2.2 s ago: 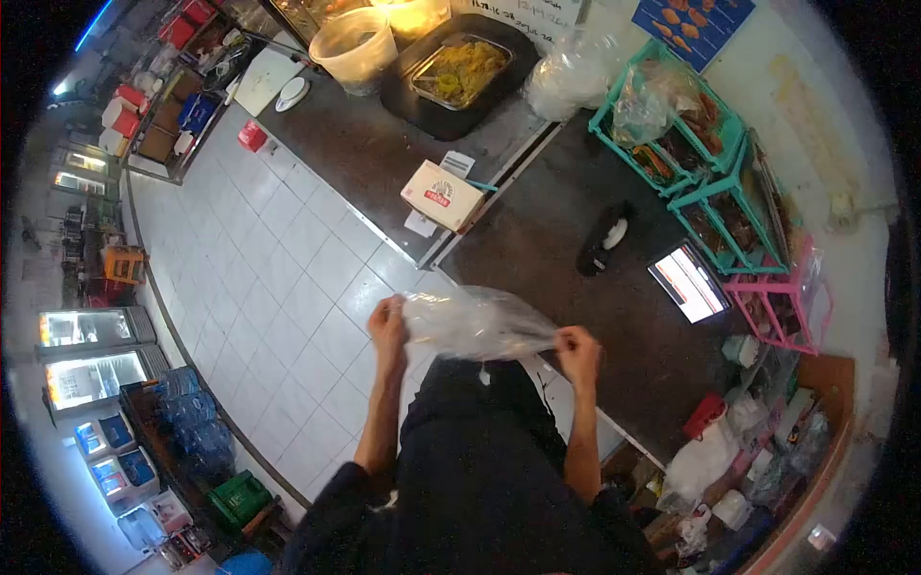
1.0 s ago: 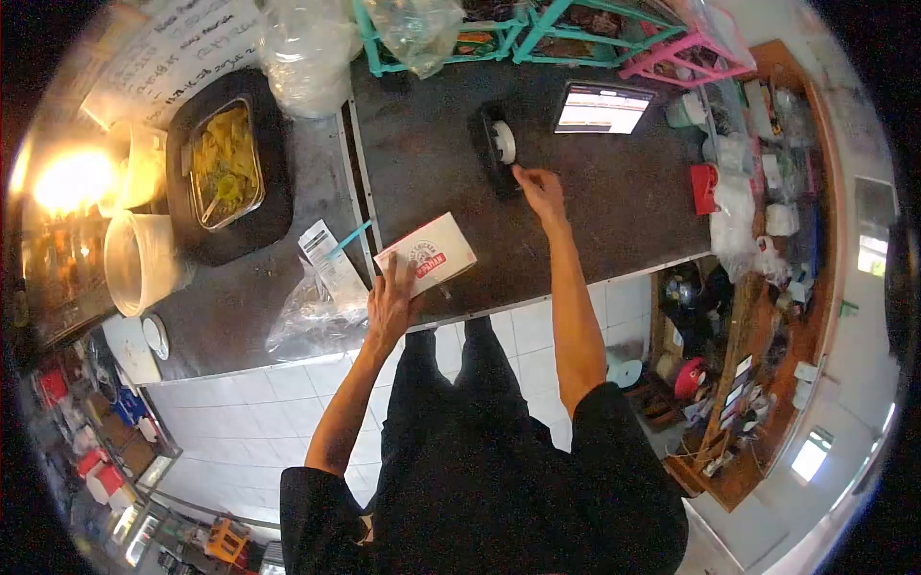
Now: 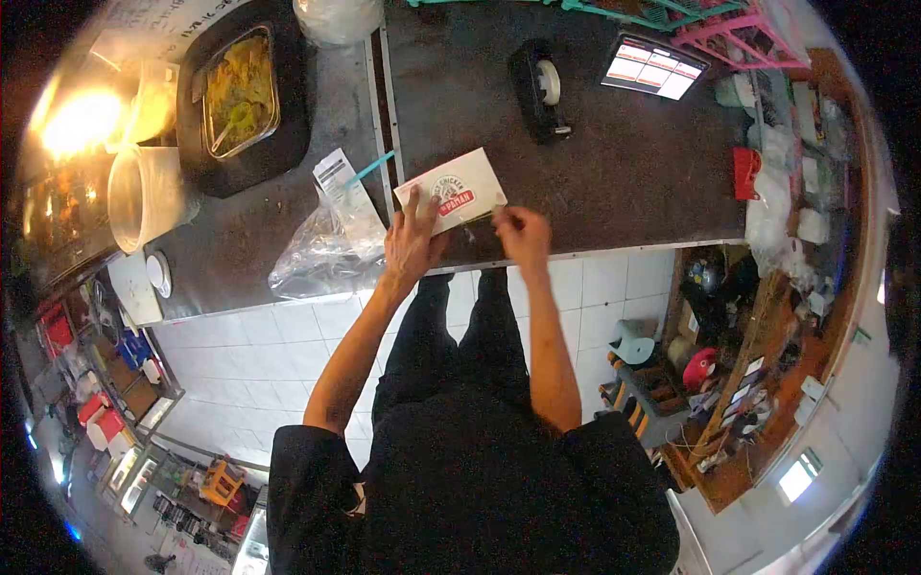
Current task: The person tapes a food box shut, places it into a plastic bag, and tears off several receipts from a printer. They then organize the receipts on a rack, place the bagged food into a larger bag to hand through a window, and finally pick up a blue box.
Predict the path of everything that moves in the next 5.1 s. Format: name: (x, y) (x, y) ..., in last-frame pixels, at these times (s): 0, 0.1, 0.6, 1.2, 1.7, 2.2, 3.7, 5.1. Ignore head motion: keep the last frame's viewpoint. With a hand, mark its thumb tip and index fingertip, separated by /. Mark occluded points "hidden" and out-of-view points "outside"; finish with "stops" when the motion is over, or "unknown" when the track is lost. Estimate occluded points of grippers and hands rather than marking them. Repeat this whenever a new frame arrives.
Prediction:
white and red food box: (450, 193) (450, 193) (452, 195) (470, 210) (663, 378) (576, 235) (533, 227) (545, 203)
clear plastic bag: (325, 254) (325, 254) (325, 254) (287, 268) (550, 210) (550, 223) (526, 239) (460, 217)
piece of clear tape: (498, 210) (470, 219) hidden hidden hidden hidden hidden hidden
left hand: (443, 238)/(438, 198) (441, 238)/(437, 196) (441, 237)/(437, 197) (227, 300)/(224, 299) (582, 202)/(597, 204) (528, 257)/(521, 230) (557, 296)/(533, 283) (537, 229)/(524, 217)
right hand: (496, 211)/(500, 217) (469, 216)/(477, 222) (474, 219)/(486, 217) (488, 242)/(451, 180) (667, 392)/(662, 376) (593, 248)/(572, 213) (546, 245)/(534, 220) (776, 141)/(773, 136)

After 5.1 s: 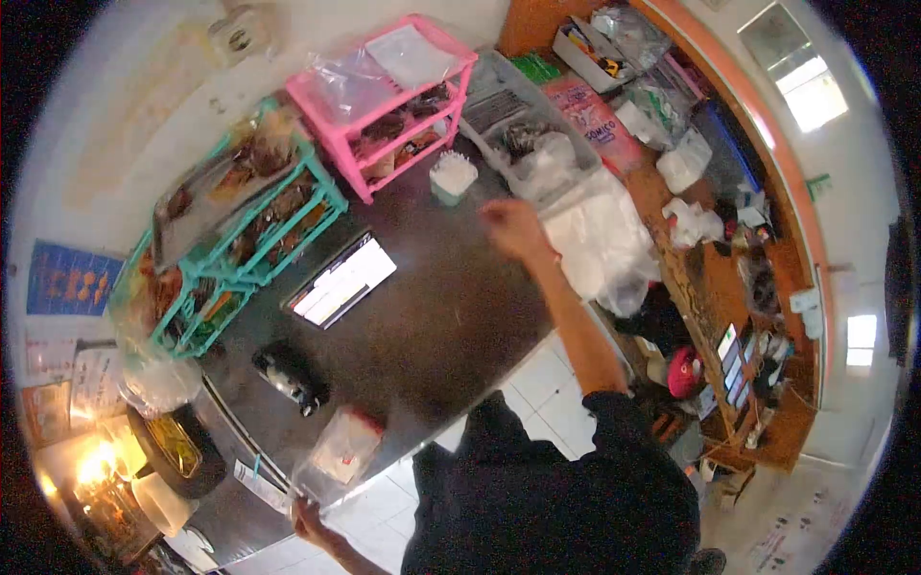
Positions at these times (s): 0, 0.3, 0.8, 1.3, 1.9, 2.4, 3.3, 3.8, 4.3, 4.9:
clear plastic bag: (337, 456) (343, 459) (337, 460) (336, 473) (309, 492) (306, 489) (338, 453) (342, 451) (331, 465) (326, 476)
thin translucent plastic glove: hidden hidden hidden hidden hidden hidden hidden (590, 137) (379, 379) (320, 483)
left hand: (303, 506)/(301, 498) (307, 520)/(307, 514) (312, 516)/(311, 513) (314, 524)/(313, 517) (290, 519)/(292, 512) (299, 516)/(302, 510) (307, 499)/(299, 488) (307, 510)/(301, 502) (298, 511)/(295, 503) (285, 527)/(286, 519)
right hand: (484, 225)/(483, 217) (523, 119)/(519, 113) (511, 139)/(501, 123) (533, 104)/(537, 88) (290, 509)/(280, 502) (292, 493)/(280, 488) (522, 136)/(526, 108) (596, 125)/(594, 121) (398, 394)/(396, 390) (330, 492)/(324, 479)

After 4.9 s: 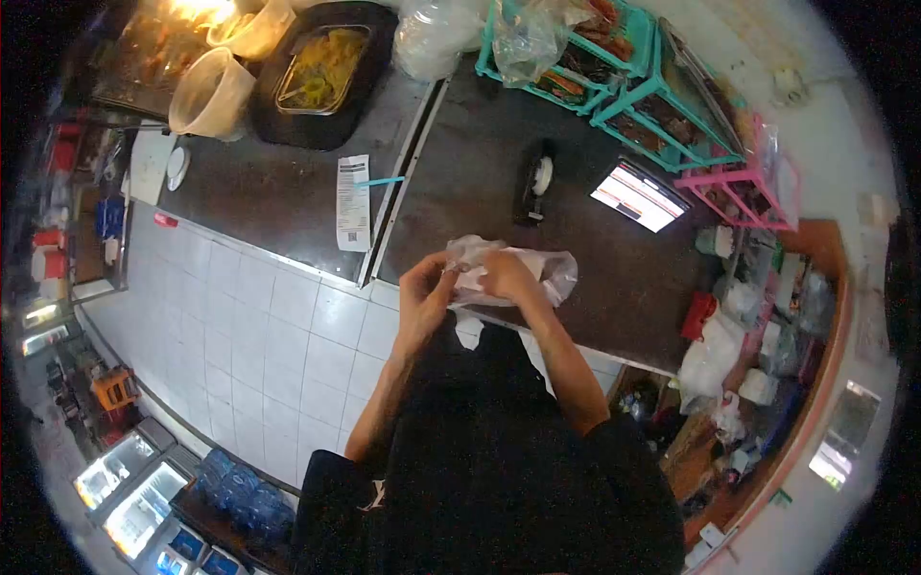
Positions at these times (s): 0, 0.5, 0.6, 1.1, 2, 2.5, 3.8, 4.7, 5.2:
white and red food box: (511, 276) (511, 276) (511, 276) (504, 273) (524, 321) (595, 332) (615, 276) (597, 281) (626, 284)
clear plastic bag: (511, 273) (518, 274) (518, 274) (495, 271) (508, 292) (583, 350) (620, 273) (607, 278) (635, 280)
left hand: (458, 266)/(464, 262) (455, 272)/(452, 247) (420, 275)/(396, 226) (499, 275)/(495, 257) (524, 300)/(534, 279) (569, 320)/(560, 270) (626, 280)/(622, 270) (626, 298)/(614, 281) (646, 293)/(640, 287)
right hand: (476, 285)/(474, 268) (593, 306)/(595, 280) (607, 304)/(623, 269) (512, 284)/(517, 269) (556, 313)/(530, 288) (624, 368)/(625, 293) (620, 318)/(647, 299) (665, 300)/(666, 297) (612, 318)/(615, 313)

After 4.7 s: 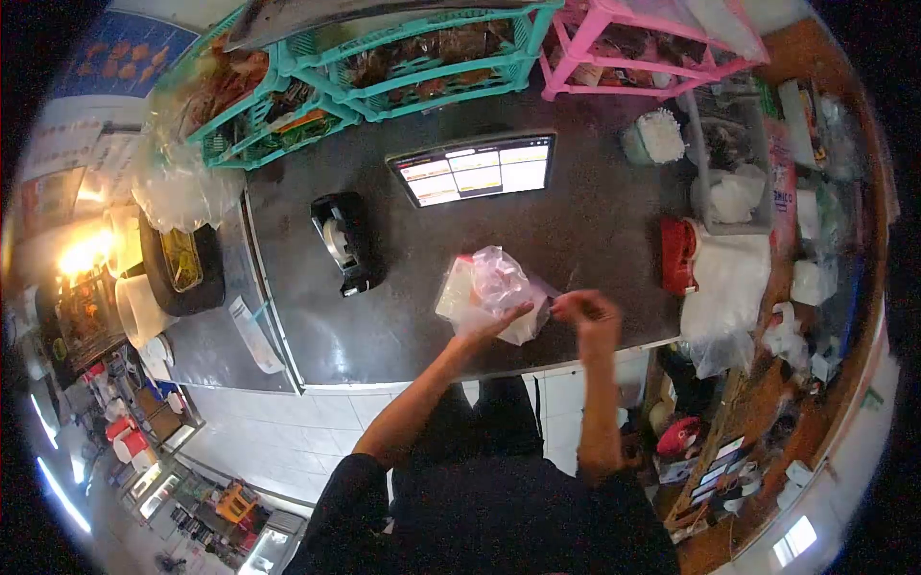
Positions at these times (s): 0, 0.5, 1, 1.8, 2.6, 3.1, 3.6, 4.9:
white and red food box: (486, 299) (495, 302) (492, 287) (497, 287) (494, 287) (490, 286) (490, 286) (507, 287)
clear plastic bag: (494, 292) (501, 301) (489, 301) (498, 301) (497, 301) (487, 296) (486, 296) (507, 319)
left hand: (525, 309)/(511, 287) (522, 315)/(520, 301) (479, 326)/(479, 318) (494, 330)/(492, 318) (487, 335)/(493, 321) (461, 314)/(464, 307) (454, 314)/(463, 304) (244, 331)/(232, 337)
right hand: (569, 301)/(567, 299) (499, 356)/(500, 348) (494, 327)/(500, 317) (515, 303)/(522, 293) (513, 306)/(515, 296) (512, 305)/(512, 297) (515, 306)/(514, 300) (346, 376)/(350, 360)

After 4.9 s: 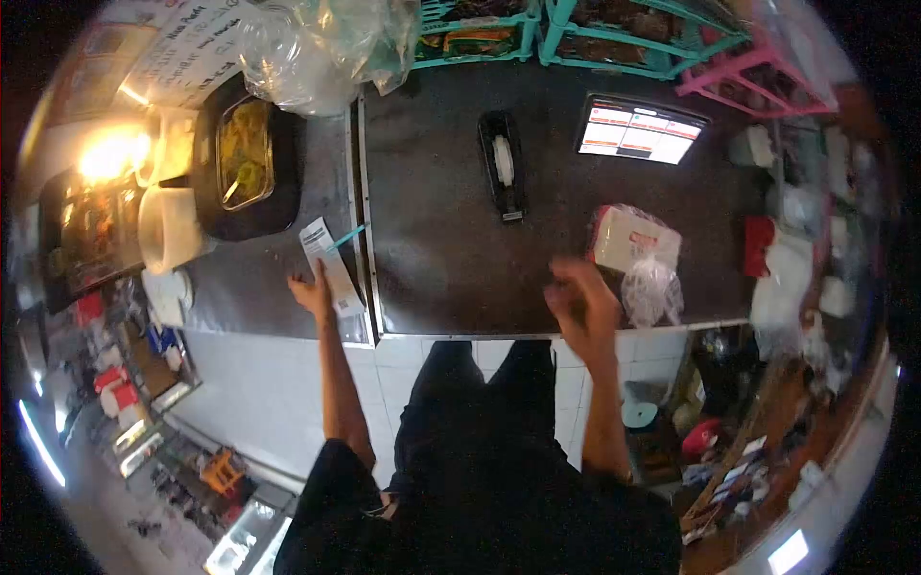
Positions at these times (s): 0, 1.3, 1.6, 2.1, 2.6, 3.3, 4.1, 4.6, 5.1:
short paper receipt: (331, 266) (527, 339) (609, 290) (609, 262) (608, 259) (608, 259) (608, 259) (608, 259) (616, 265)
left hand: (318, 260)/(297, 268) (532, 318)/(531, 303) (605, 293)/(599, 285) (613, 294)/(598, 281) (536, 264)/(527, 240) (547, 244)/(547, 242) (570, 256)/(565, 247) (539, 289)/(533, 281) (565, 285)/(560, 273)
right hand: (552, 292)/(560, 273) (561, 322)/(579, 309) (653, 230)/(655, 218) (630, 201)/(639, 191) (504, 194)/(510, 204) (590, 299)/(593, 297) (658, 204)/(666, 184) (601, 185)/(617, 149) (681, 307)/(688, 296)

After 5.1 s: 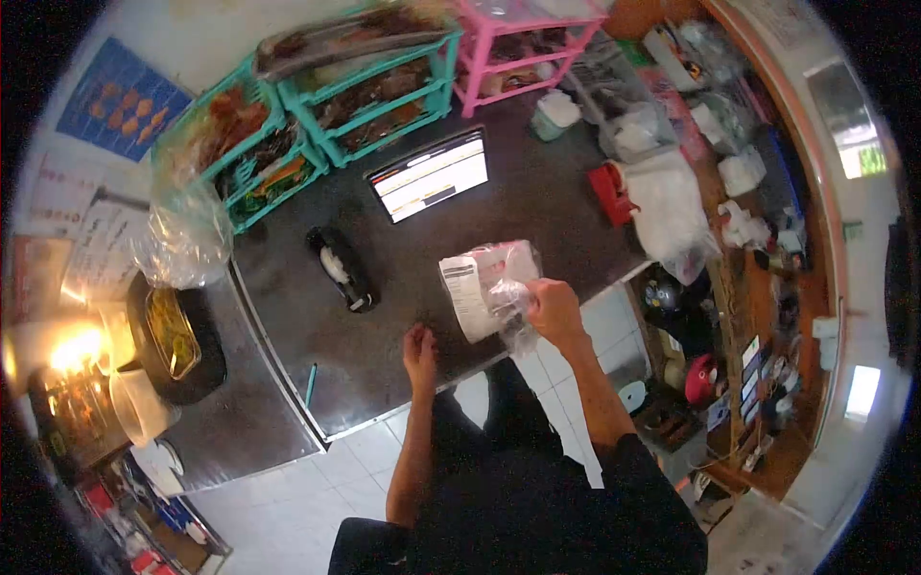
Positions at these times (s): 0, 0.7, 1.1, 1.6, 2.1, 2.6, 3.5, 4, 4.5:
white and red food box: (492, 277) (740, 289) (748, 253) stops
clear plastic bag: (504, 292) (742, 295) (751, 256) stops
short paper receipt: (468, 296) (736, 293) (755, 266) stops
long strip of printed receipts: hidden hidden hidden (822, 381) (810, 382) (819, 389) (828, 377) (807, 343) (825, 330)
left hand: (429, 336)/(423, 328) (703, 297)/(697, 293) (655, 290)/(647, 285) (709, 301)/(701, 299) (707, 339)/(696, 333) (719, 341)/(709, 333) (812, 325)/(812, 317) (802, 204)/(807, 179) (782, 261)/(780, 258)
right hand: (530, 298)/(531, 286) (752, 311)/(746, 307) (747, 280)/(743, 274) (765, 408)/(765, 408) (789, 397)/(792, 391) (788, 409)/(787, 409) (813, 375)/(813, 365) (815, 349)/(813, 340) (813, 346)/(811, 339)

